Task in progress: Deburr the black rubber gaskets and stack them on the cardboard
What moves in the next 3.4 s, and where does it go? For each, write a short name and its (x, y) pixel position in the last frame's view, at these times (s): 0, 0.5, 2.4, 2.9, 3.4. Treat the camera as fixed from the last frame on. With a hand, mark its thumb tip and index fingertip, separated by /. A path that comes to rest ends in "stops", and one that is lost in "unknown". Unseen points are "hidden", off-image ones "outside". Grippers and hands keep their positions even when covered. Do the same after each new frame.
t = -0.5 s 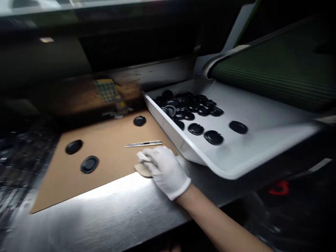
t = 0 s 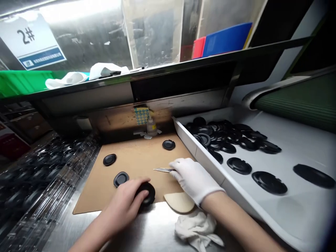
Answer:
black rubber gasket: (145, 194) (145, 187) (146, 190) stops
silver utility knife: (172, 170) (172, 163) (170, 188) (168, 187) (167, 187)
left hand: (148, 197)/(153, 187) (147, 199)/(144, 166) (146, 207)/(142, 166) stops
right hand: (166, 176)/(174, 180) (165, 160)/(162, 159) (151, 195)/(151, 190) (150, 196)/(147, 187) (150, 197)/(149, 189)

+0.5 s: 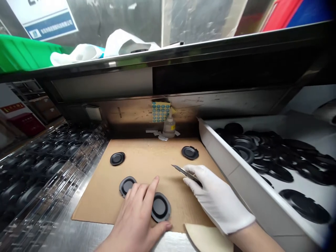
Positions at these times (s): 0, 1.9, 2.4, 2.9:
silver utility knife: (193, 178) (189, 210) (187, 209) (186, 209)
left hand: (160, 223)/(159, 179) (157, 231)/(158, 179) (159, 232)/(157, 178) (160, 231)/(157, 178)
right hand: (187, 175)/(183, 172) (165, 217)/(166, 211) (165, 220)/(161, 206) (164, 221)/(163, 208)

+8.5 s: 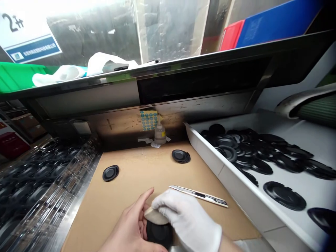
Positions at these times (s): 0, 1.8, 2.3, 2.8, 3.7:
black rubber gasket: (159, 232) (160, 236) (154, 249) (150, 225) (152, 219)
silver utility knife: (200, 195) (200, 195) (200, 195) (200, 195) (172, 201)
beige half-round sponge pad: (157, 216) (193, 215) (197, 211) (197, 211) hidden
crumpled white cloth: (246, 246) hidden hidden (184, 251) hidden
left hand: outside/(152, 190) outside/(152, 196) outside/(164, 211) outside/(157, 203) (151, 243)/(148, 184)
right hand: (162, 209)/(156, 220) (192, 205)/(182, 203) unknown

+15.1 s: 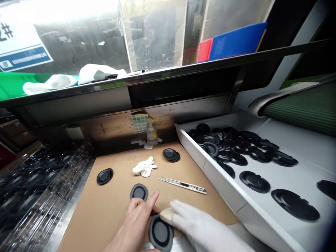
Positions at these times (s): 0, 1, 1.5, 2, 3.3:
black rubber gasket: (161, 232) (156, 222) (154, 223) (160, 228) (162, 230)
beige half-round sponge pad: (170, 216) hidden hidden (167, 215) (168, 227)
left hand: outside/(157, 190) (160, 250)/(156, 191) (159, 246)/(157, 193) outside/(157, 194) (155, 246)/(158, 196)

